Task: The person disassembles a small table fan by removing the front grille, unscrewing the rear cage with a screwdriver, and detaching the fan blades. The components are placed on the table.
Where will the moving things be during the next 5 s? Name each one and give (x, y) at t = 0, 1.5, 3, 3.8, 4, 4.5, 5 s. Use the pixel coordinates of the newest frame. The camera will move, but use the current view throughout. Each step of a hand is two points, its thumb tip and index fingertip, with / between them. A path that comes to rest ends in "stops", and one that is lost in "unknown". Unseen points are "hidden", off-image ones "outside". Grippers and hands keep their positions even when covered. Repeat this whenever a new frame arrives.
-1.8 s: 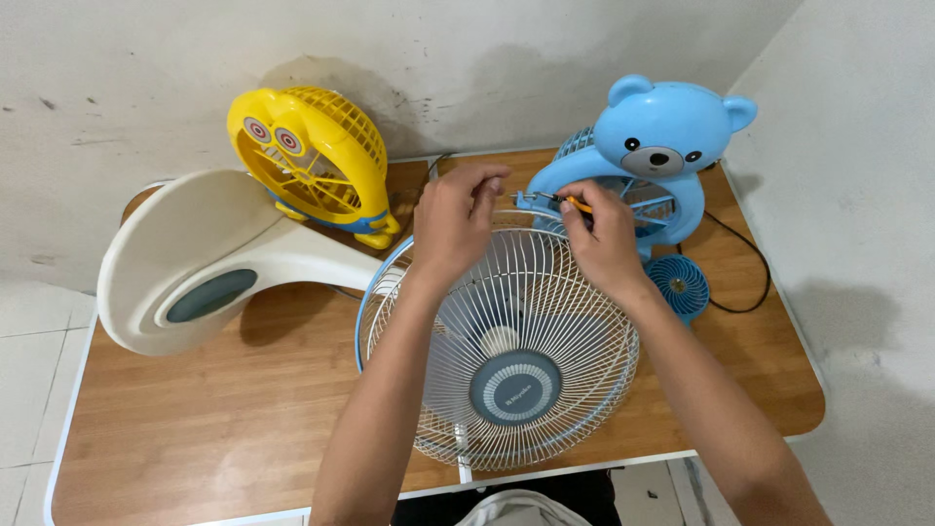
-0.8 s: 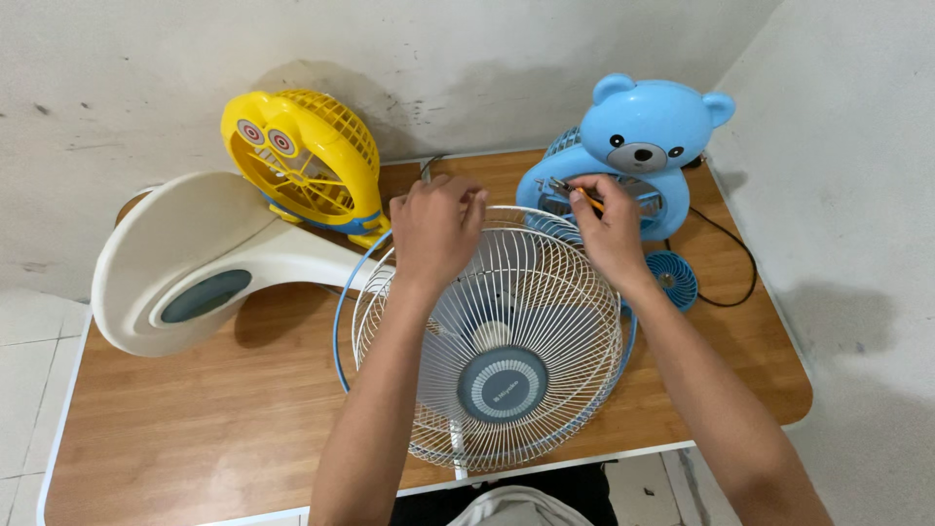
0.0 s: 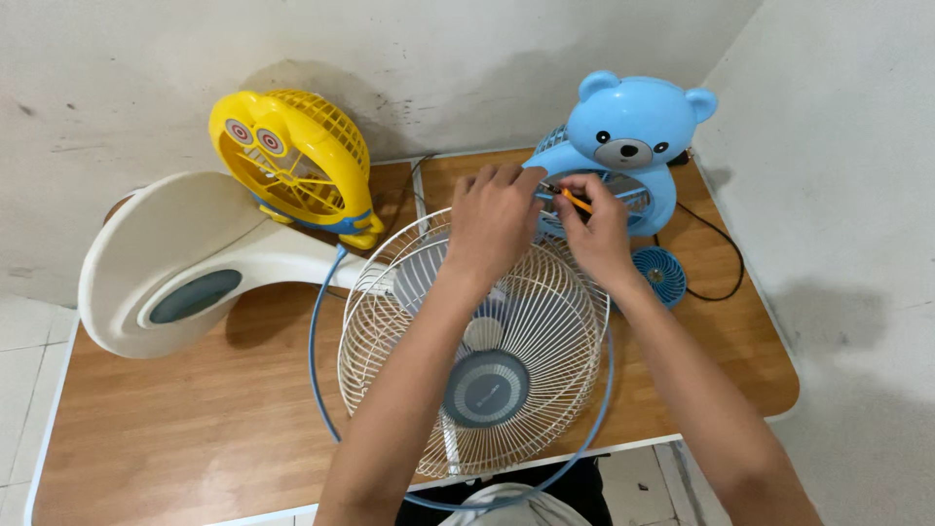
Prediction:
orange and black screwdriver: (576, 200) (744, 328) (727, 357) stops
blue plastic rim ring: (504, 501) (504, 501) (607, 503) outside outside outside outside
white wire front grille: (479, 365) (479, 365) (468, 356) (466, 356) (469, 354) (481, 377) (458, 371)
left hand: (535, 207)/(540, 174) (670, 317)/(686, 304) (615, 304)/(620, 274) (599, 306)/(607, 282) (596, 310)/(612, 277) (522, 275)/(523, 238) (334, 273)/(327, 253)
right hand: (556, 196)/(561, 185) (709, 327)/(717, 316) (597, 309)/(603, 288) (625, 286)/(636, 286) (637, 271)/(649, 273) (599, 196)/(614, 200) (523, 139)/(538, 140)

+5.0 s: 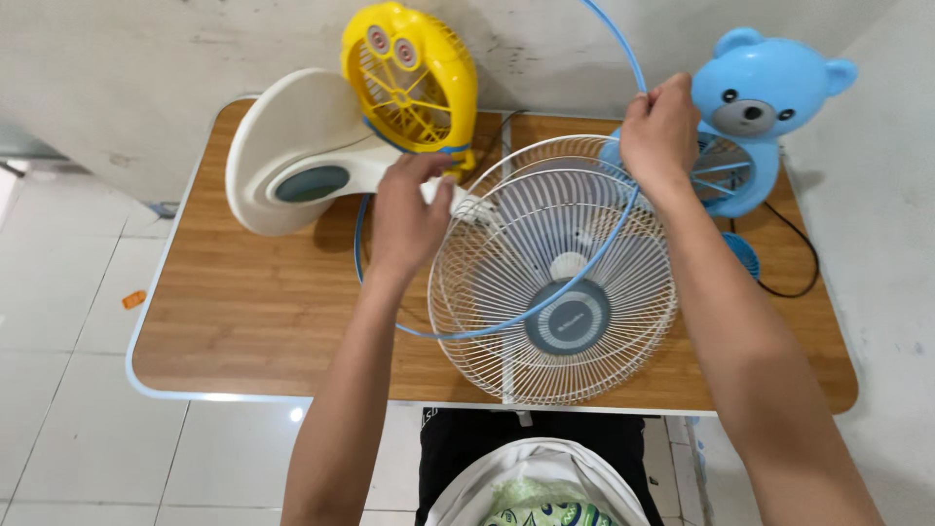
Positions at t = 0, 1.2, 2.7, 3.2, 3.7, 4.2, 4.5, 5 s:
blue plastic rim ring: (504, 324) (508, 395) (785, 345) (807, 336) (790, 279) (829, 102) (803, 80) (757, 46)
left hand: (449, 182)/(447, 162) (317, 245)/(314, 243) (817, 169)/(808, 163) (797, 220)/(823, 187) (780, 224)/(812, 181) (772, 212)/(797, 164) (786, 161)/(787, 149) (725, 125)/(762, 28)
right hand: (640, 96)/(655, 100) (607, 102)/(620, 99) outside outside (930, 167)/outside (836, 122)/(855, 89) (810, 97)/(819, 71) (772, 65)/(755, 51)

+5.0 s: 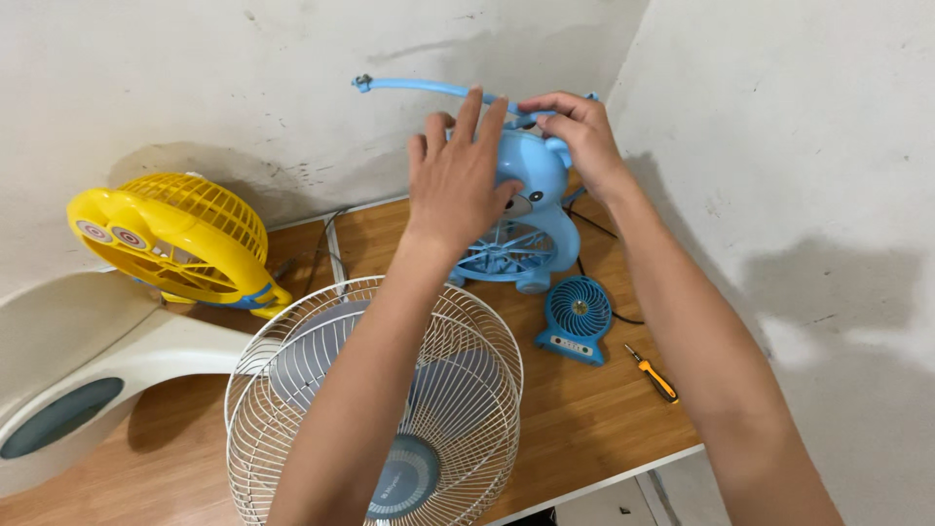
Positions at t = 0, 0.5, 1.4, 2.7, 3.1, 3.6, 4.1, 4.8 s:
blue plastic rim ring: (517, 108) (515, 124) (510, 106) (639, 290) stops
white wire front grille: (383, 446) (383, 446) (383, 446) (383, 446) (382, 479) (393, 477) (367, 494) outside
left hand: (511, 196)/(498, 105) (522, 181)/(490, 125) (476, 187)/(468, 124) (363, 296)/(357, 261) (351, 388)/(307, 341) (346, 398)/(290, 350) (314, 409)/(258, 361) (240, 437)/(199, 406)
right hand: (539, 120)/(521, 110) (532, 128)/(516, 102) (524, 138)/(513, 116) (422, 283)/(411, 268) (394, 330)/(420, 297) (405, 318)/(441, 319) (371, 314)/(414, 324) (319, 337)/(355, 350)

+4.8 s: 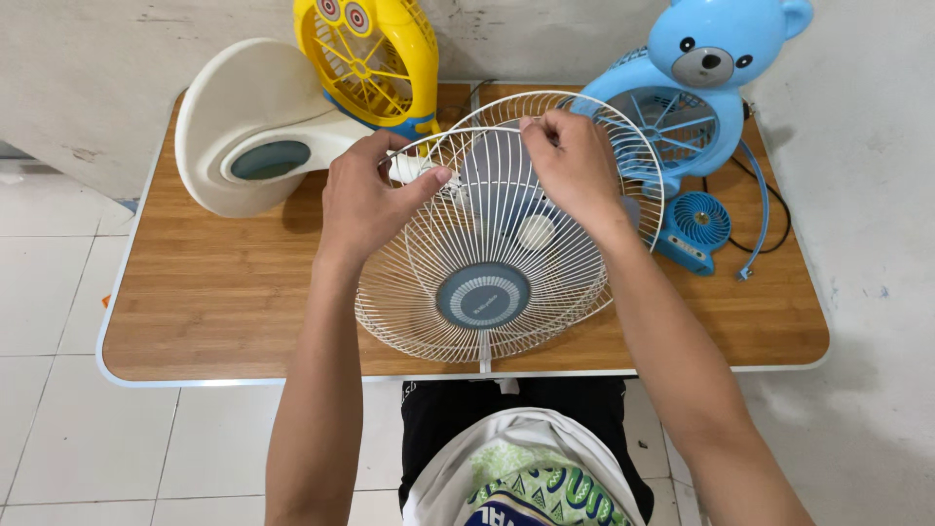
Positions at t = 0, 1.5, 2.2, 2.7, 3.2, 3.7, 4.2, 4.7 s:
white wire front grille: (484, 266) (276, 247) (305, 263) (318, 267) (328, 267) (324, 269) (304, 292) (304, 292)
left hand: (447, 174)/(408, 149) (182, 240)/(165, 261) (229, 302)/(184, 266) (244, 306)/(206, 292) (250, 337)/(218, 302) (262, 311)/(232, 287) (379, 225)/(359, 196) (518, 273)/(511, 198)
right hand: (524, 119)/(537, 149) (357, 211)/(362, 209) (397, 239)/(385, 215) (388, 247)/(393, 221) (381, 239)/(390, 211) (357, 245)/(348, 221) (431, 193)/(421, 179) (532, 237)/(543, 223)

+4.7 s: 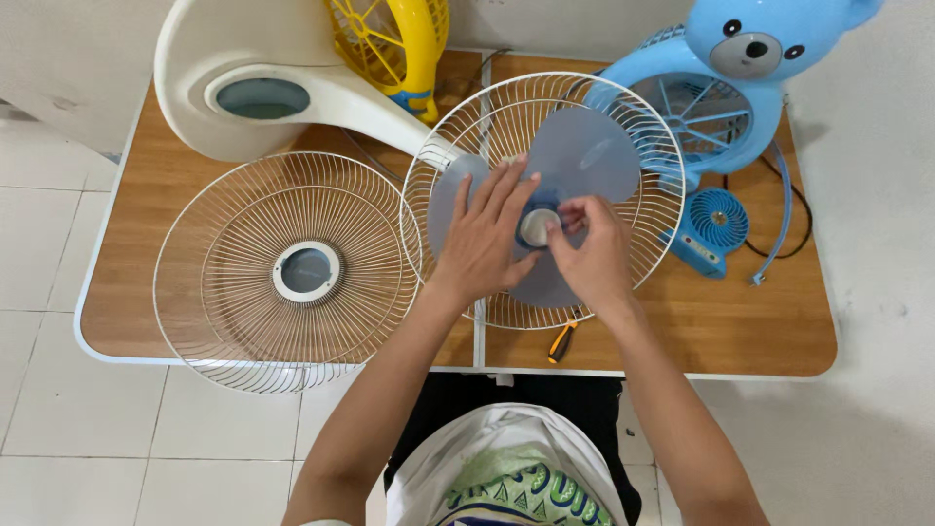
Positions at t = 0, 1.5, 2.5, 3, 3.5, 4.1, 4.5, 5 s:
white round blade cap: (541, 226) (546, 216) (540, 221) (535, 222) (539, 221) (551, 220) stops
translucent blue fan blades: (541, 212) (547, 203) (540, 206) (538, 207) (539, 206) (553, 191) (549, 196) (542, 201)
left hand: (532, 259)/(531, 178) (530, 249)/(530, 189) (532, 252)/(527, 193) (530, 257)/(527, 196) (533, 256)/(527, 194) (556, 239)/(533, 211) (550, 246)/(518, 218) (560, 218)/(522, 229)
right hand: (549, 222)/(562, 207) (531, 233)/(547, 219) (521, 240)/(556, 234) (523, 242)/(560, 230) (519, 236)/(556, 231) (559, 245)/(575, 209) (564, 242)/(575, 217) (564, 241)/(577, 218)

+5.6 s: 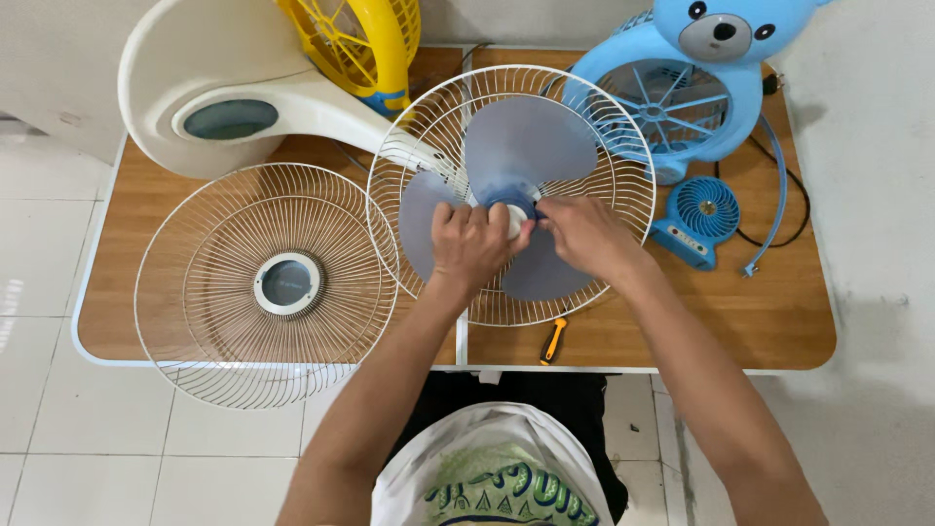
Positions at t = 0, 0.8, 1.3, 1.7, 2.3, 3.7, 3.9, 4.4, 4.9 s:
left hand: (530, 219)/(492, 231) (531, 230)/(490, 231) (531, 236)/(497, 228) (523, 248)/(501, 226) (516, 249)/(521, 219) (496, 253)/(480, 211) stops
right hand: (545, 225)/(544, 219) (546, 222)/(544, 216) (552, 220)/(548, 217) (550, 222)/(550, 214) (547, 217)/(551, 210) (512, 250)/(511, 218) (513, 249)/(514, 220) stops

